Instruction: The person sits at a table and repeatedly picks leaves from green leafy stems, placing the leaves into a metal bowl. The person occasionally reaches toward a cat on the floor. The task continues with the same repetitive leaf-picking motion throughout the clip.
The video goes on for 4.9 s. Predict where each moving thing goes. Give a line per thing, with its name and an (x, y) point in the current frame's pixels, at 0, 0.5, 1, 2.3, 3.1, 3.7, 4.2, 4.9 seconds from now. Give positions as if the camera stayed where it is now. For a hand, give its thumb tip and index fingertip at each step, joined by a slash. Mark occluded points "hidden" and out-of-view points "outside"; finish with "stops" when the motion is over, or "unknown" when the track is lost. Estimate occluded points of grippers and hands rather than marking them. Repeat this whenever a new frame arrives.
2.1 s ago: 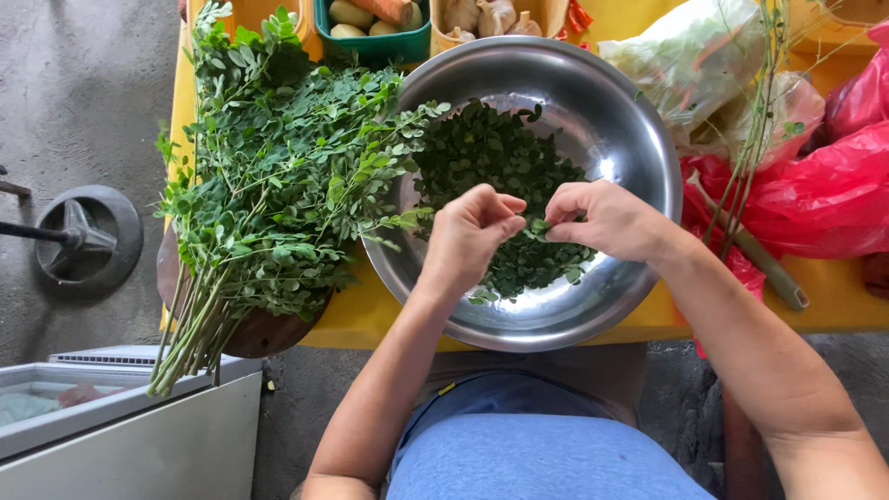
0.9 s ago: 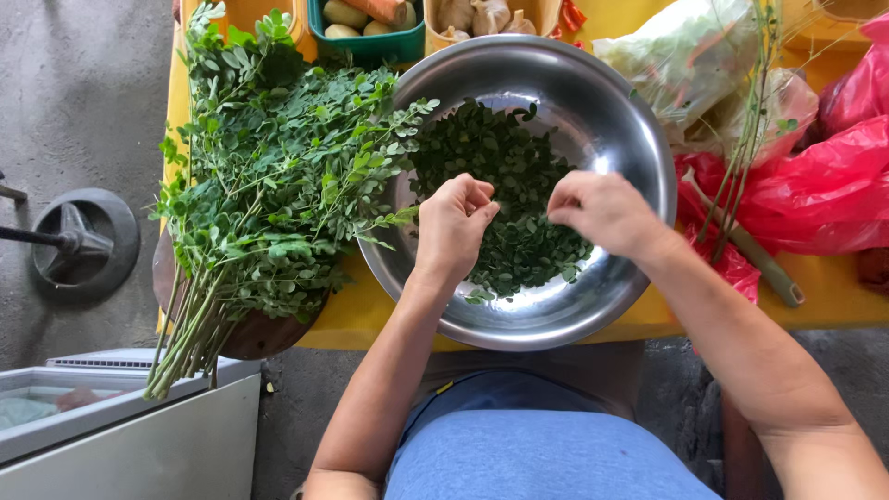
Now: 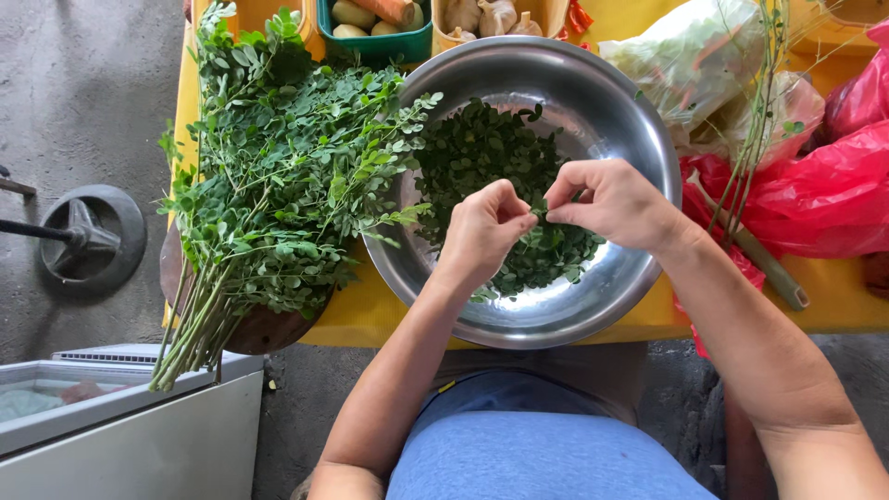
left hand: (531, 220)/(517, 220) (541, 218)/(527, 223) (521, 204)/(510, 210) outside (437, 87)/(450, 104) (403, 238)/(396, 231) (421, 239)/(416, 229) (449, 252)/(443, 245)
right hand: (553, 217)/(552, 209) (553, 204)/(556, 197) (580, 184)/(581, 175) outside (584, 222)/(581, 210) (559, 249)/(575, 203) (602, 180)/(601, 155) (569, 234)/(566, 223)

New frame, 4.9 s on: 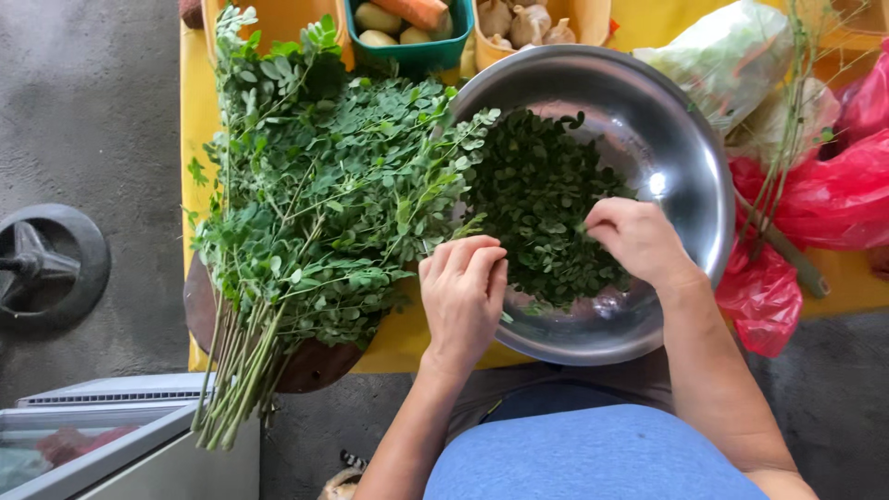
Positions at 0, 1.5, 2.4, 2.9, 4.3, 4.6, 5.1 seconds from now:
long branching moringa stem: hidden (330, 237) (591, 200) (588, 219) (563, 226) (562, 237) (552, 255)
left hand: (504, 261)/(500, 254) (261, 277)/(255, 279) (555, 249)/(554, 243) (564, 253)/(560, 248) (559, 258)/(556, 248) (558, 260)/(549, 263) (542, 266)/(534, 264)
right hand: (591, 231)/(588, 221) (563, 208)/(552, 194) (563, 258)/(577, 230) (570, 248)/(570, 237) (565, 251)/(567, 239) (565, 256)/(566, 243) (567, 264)/(574, 244)

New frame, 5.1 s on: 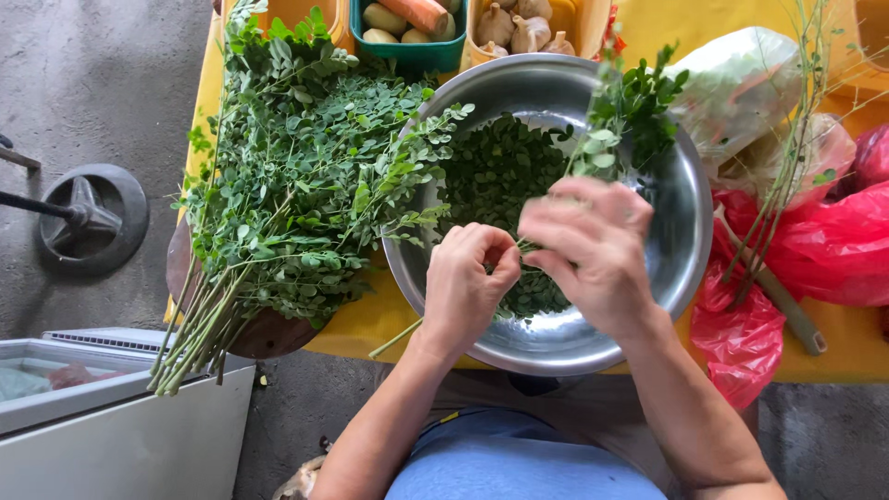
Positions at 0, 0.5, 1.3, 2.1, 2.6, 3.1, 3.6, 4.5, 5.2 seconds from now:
long branching moringa stem: (521, 244) (502, 251) (518, 260) (525, 257) (495, 247) (522, 242) (519, 248) (513, 262) (499, 262)
left hand: (512, 255)/(505, 253) (490, 261)/(484, 263) (535, 233)/(541, 226) (542, 222)/(540, 219) (506, 229)/(505, 231) (530, 241)/(525, 226) (538, 229)/(540, 232) (541, 241)/(538, 227) (512, 213)/(513, 213)
right hand: (534, 255)/(538, 234) (568, 238)/(574, 236) (547, 227)/(544, 220) (554, 219)/(554, 208) (587, 210)/(582, 190) (547, 220)/(545, 208) (550, 231)/(546, 222) (554, 215)/(552, 197) (602, 195)/(609, 177)

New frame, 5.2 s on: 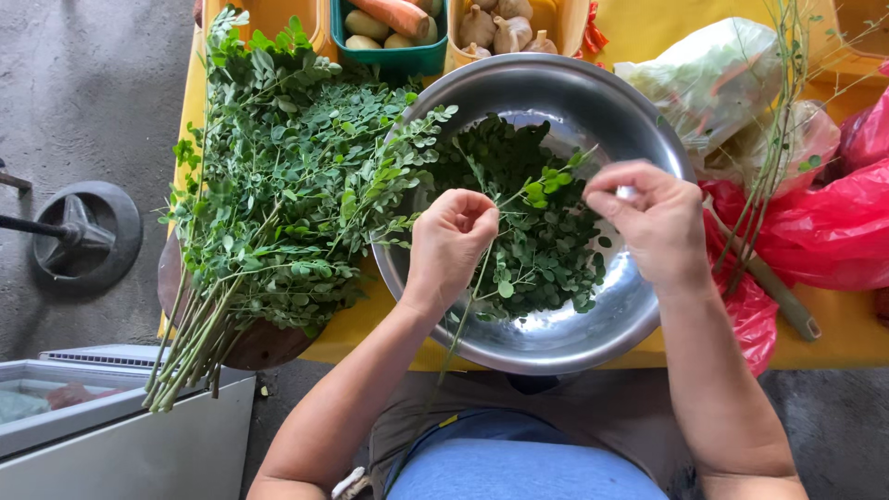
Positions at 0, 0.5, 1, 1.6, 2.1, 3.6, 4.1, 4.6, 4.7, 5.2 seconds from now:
long branching moringa stem: (483, 264) (483, 262) (478, 238) (466, 196) (467, 215) (436, 204) (417, 191) (397, 188) (372, 192) (415, 227)
left hand: (495, 215)/(496, 214) (490, 213)/(487, 216) (487, 189)/(486, 187) (432, 256)/(442, 234) (512, 228)/(514, 231) (483, 225)/(487, 222) (478, 218)/(478, 215) (454, 203)/(452, 199) (431, 196)/(429, 195) (472, 262)/(471, 260)
right hand: (581, 194)/(587, 175) (571, 200)/(572, 190) (527, 279)/(513, 254) (511, 208)/(507, 208) (523, 236)/(517, 222) (523, 239)/(515, 234) (551, 224)/(547, 217) (541, 238)/(539, 231) (555, 239)/(554, 233) (524, 195)/(510, 160)

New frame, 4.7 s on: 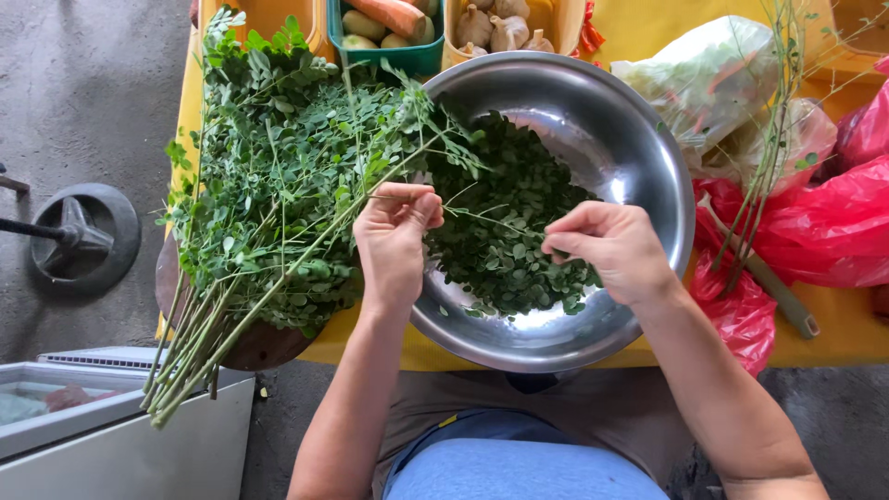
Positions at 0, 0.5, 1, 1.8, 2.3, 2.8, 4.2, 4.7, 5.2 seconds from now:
long branching moringa stem: (372, 192) (415, 226) (411, 206) (419, 221) (421, 229) (407, 225) (388, 225) (415, 224) (405, 212)
left hand: (431, 195)/(429, 194) (472, 261)/(470, 259) (466, 255)/(447, 233) (508, 206)/(507, 200) (517, 214)/(515, 207) (498, 211)/(496, 207) (471, 197)/(467, 196) (497, 225)/(488, 202) (500, 222)/(503, 217)
right hand: (556, 239)/(554, 232) (523, 194)/(510, 158) (516, 212)/(510, 196) (528, 206)/(521, 202) (529, 210)/(529, 208) (553, 203)/(555, 192) (567, 210)/(567, 192) (511, 222)/(507, 217) (516, 220)/(508, 222)

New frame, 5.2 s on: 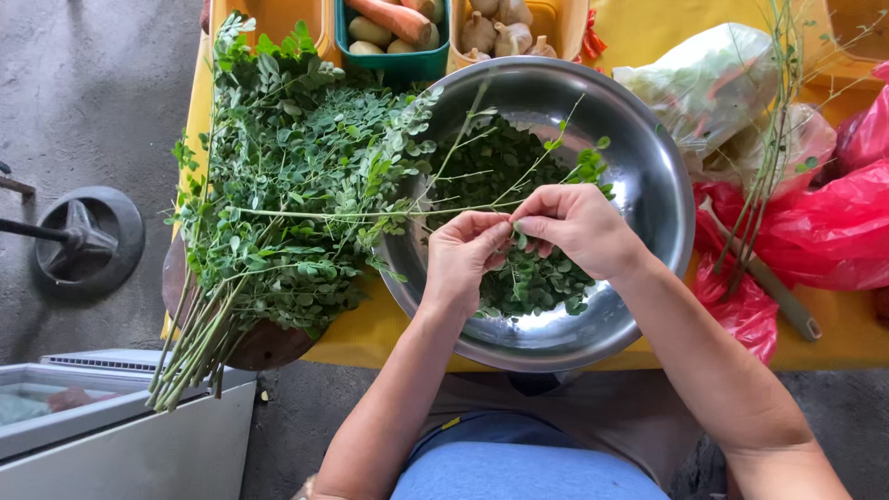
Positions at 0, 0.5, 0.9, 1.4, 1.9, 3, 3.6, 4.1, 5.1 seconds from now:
long branching moringa stem: (410, 212) (409, 209) (409, 202) (389, 188) (385, 208) (390, 211) (385, 205) (408, 210) (462, 155)
left hand: (504, 223)/(507, 218) (506, 222)/(509, 226) (496, 214)/(498, 212) (460, 197)/(463, 201) (492, 223)/(490, 216) (487, 219)/(489, 214) (451, 199)/(453, 197) (521, 216)/(509, 207) (643, 206)/(621, 173)
right hand: (520, 222)/(512, 223) (524, 228)/(522, 222) (507, 234)/(507, 227) (571, 241)/(570, 233) (520, 213)/(519, 207) (541, 225)/(537, 217) (588, 213)/(586, 200) (531, 214)/(530, 205) (551, 205)/(534, 161)

